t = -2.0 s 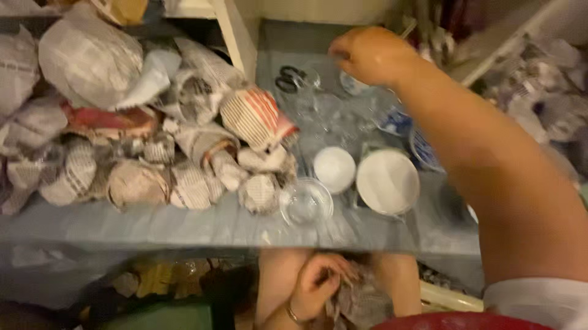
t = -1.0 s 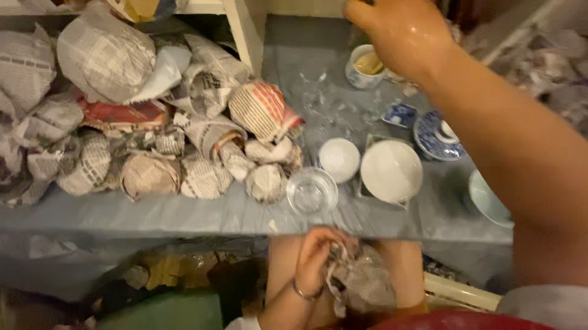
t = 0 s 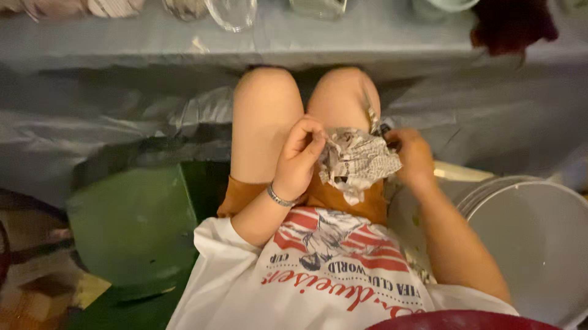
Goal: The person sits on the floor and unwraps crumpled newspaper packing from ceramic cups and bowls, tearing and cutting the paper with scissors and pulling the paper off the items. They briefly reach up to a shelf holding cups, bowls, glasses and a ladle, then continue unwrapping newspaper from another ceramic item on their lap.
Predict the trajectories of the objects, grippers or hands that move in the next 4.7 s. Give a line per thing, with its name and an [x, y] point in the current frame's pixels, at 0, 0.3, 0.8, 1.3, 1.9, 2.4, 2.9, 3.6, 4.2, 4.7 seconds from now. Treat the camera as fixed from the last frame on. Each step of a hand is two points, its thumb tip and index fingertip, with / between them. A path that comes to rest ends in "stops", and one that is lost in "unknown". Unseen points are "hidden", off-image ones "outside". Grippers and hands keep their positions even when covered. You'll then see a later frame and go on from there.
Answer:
black-handled scissors: [378, 124] [440, 123] [431, 194] [407, 189] [452, 135] [438, 185] [356, 177] [358, 174] [367, 169] [377, 163]
crumpled newspaper sheet: [356, 161] [359, 149] [360, 156] [364, 152] [368, 169] [353, 144] [349, 132] [356, 129] [354, 128] [353, 141]
left hand: [322, 138]/[322, 136] [337, 146]/[331, 138] [355, 141]/[349, 130] [351, 149]/[339, 108] [349, 152]/[348, 115] [333, 135]/[328, 123] [327, 131]/[319, 122] [335, 143]/[330, 135] [329, 140]/[332, 129] [327, 133]/[324, 127]
right hand: [383, 150]/[388, 135] [411, 153]/[411, 138] [373, 180]/[397, 158] [365, 181]/[385, 159] [400, 154]/[416, 140] [440, 209]/[431, 174] [361, 220]/[347, 205] [361, 203]/[350, 203] [368, 196]/[369, 182] [383, 194]/[373, 180]

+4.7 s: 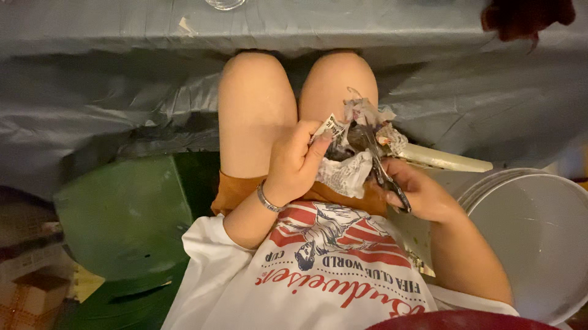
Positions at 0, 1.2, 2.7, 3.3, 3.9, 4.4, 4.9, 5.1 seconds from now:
black-handled scissors: [379, 165] [363, 157] [447, 151] [458, 141] [374, 181] [367, 183] [371, 168] [383, 165]
crumpled newspaper sheet: [356, 147] [344, 127] [367, 158] [376, 154] [371, 142] [372, 152] [373, 156] [366, 153]
left hand: [328, 138]/[326, 132] [331, 145]/[341, 124] [337, 141]/[340, 136] [334, 136]/[335, 130] [326, 134]/[323, 126] [330, 135]/[330, 128] [337, 140]/[336, 117] [319, 128]/[322, 122]
right hand: [385, 197]/[373, 182] [370, 191]/[368, 185] [413, 145]/[443, 141] [430, 135]/[466, 126] [366, 208]/[370, 198] [363, 207]/[362, 197] [370, 196]/[369, 195] [375, 191]/[383, 185]

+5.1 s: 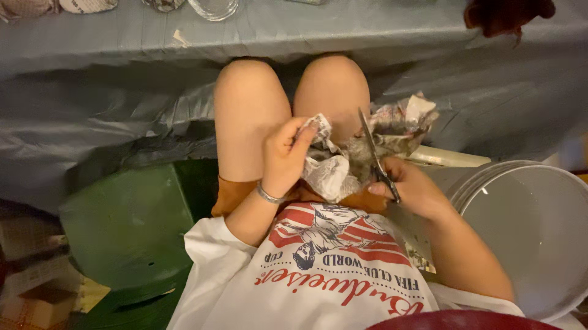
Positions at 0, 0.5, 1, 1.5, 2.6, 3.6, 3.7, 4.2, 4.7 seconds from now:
black-handled scissors: [378, 163] [368, 176] [344, 147] [355, 144] [352, 134] [406, 129] [404, 139] [401, 150] [406, 146]
crumpled newspaper sheet: [358, 152] [329, 110] [317, 143] [314, 145] [306, 142] [318, 145] [317, 147] [347, 201] [347, 198]
left hand: [312, 130]/[315, 124] [248, 112]/[249, 102] [277, 115]/[258, 91] [262, 139]/[267, 127] [264, 117]/[248, 105] [333, 172]/[341, 150] [334, 169]/[336, 151] [321, 178]/[334, 144] [322, 182]/[334, 163]
right hand: [371, 189]/[378, 183] [373, 194]/[377, 150] [331, 167]/[345, 127] [331, 173]/[348, 119] [331, 150]/[343, 135] [370, 156]/[371, 146] [367, 168]/[370, 145] [373, 192]/[372, 167] [375, 174]/[383, 151]

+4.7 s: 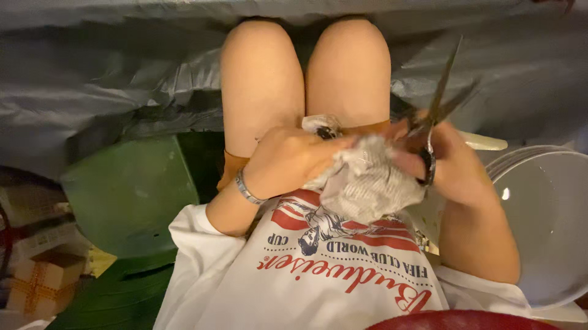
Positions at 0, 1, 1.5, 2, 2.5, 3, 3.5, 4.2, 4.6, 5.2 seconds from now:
black-handled scissors: [429, 126] [355, 163] [355, 158] [350, 159] [350, 160] [352, 167] stops
crumpled newspaper sheet: [360, 180] [376, 90] [389, 92] [395, 96] [393, 96] [386, 101] [378, 98] [386, 110] [389, 121] [391, 111]
left hand: [334, 161]/[349, 142] [331, 127]/[318, 88] [339, 141]/[328, 99] [341, 142]/[333, 101] [335, 141]/[329, 101] [329, 140]/[329, 109] [317, 132]/[311, 99] [321, 136]/[322, 97] [330, 126]/[333, 133] [327, 130]/[333, 124]
right hand: [391, 155]/[402, 131] [340, 187]/[354, 181] [339, 178]/[347, 174] [338, 183]/[341, 187] [340, 186]/[346, 190] [351, 195]/[341, 191] [347, 193]/[340, 188] [335, 192]/[339, 190] [335, 194]/[339, 188] [328, 190]/[339, 179]

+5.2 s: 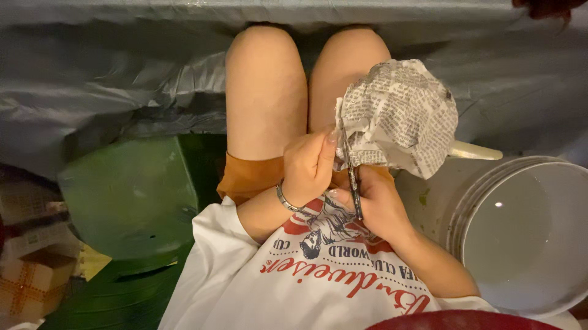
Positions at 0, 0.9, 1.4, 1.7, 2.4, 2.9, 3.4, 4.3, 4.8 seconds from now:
black-handled scissors: [351, 172] [355, 167] [413, 154] [498, 141] [448, 136] [481, 133] [379, 195] [359, 162] [362, 165]
crumpled newspaper sheet: [395, 119] [401, 121] [350, 97] [390, 107] [367, 103] [392, 109] [340, 110] stops
left hand: [332, 136]/[338, 131] [341, 143]/[337, 147] [286, 112]/[291, 121] [308, 120]/[305, 127] [309, 117]/[304, 110] [322, 124]/[316, 108] [291, 98]/[282, 90] [296, 102]/[292, 100] [298, 108]/[291, 98]
right hand: [330, 195]/[341, 184] [341, 191]/[340, 190] [389, 171]/[398, 147] [421, 160]/[474, 93] [419, 134]/[425, 115] [421, 112]/[501, 93] [361, 210]/[375, 187] [347, 184]/[365, 177] [351, 190]/[363, 180]

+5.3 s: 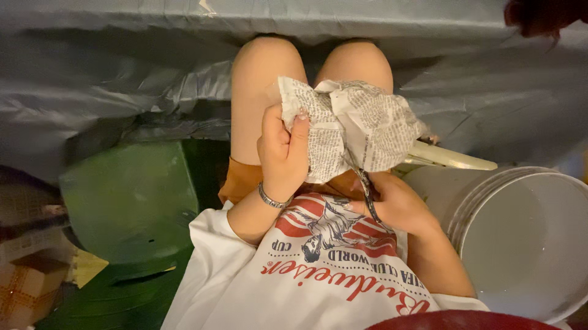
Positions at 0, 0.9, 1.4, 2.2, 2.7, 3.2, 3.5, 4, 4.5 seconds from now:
black-handled scissors: [362, 178] [368, 181] [371, 185] [369, 174] [375, 187] [397, 167] [441, 150] [373, 161] [362, 170]
crumpled newspaper sheet: [349, 126] [353, 126] [352, 122] [362, 132] [370, 130] [361, 137] [296, 114] [257, 103] [334, 131]
smaller newspaper piece: hidden hidden hidden hidden hidden [416, 117] [443, 104] [367, 124] [403, 125]
left hand: [304, 116]/[299, 109] [335, 142]/[312, 108] [335, 138]/[317, 113] [342, 146]/[327, 110] [345, 150]/[326, 110] [346, 154]/[331, 109] [289, 122]/[263, 84] [245, 111]/[213, 83] [338, 174]/[359, 161]
right hand: [352, 208]/[360, 187] [356, 202]/[357, 190] [353, 197]/[363, 171] [357, 198]/[365, 154] [356, 191]/[365, 168] [378, 183]/[387, 173] [411, 181]/[417, 153] [384, 162]/[387, 137] [330, 184]/[327, 174]

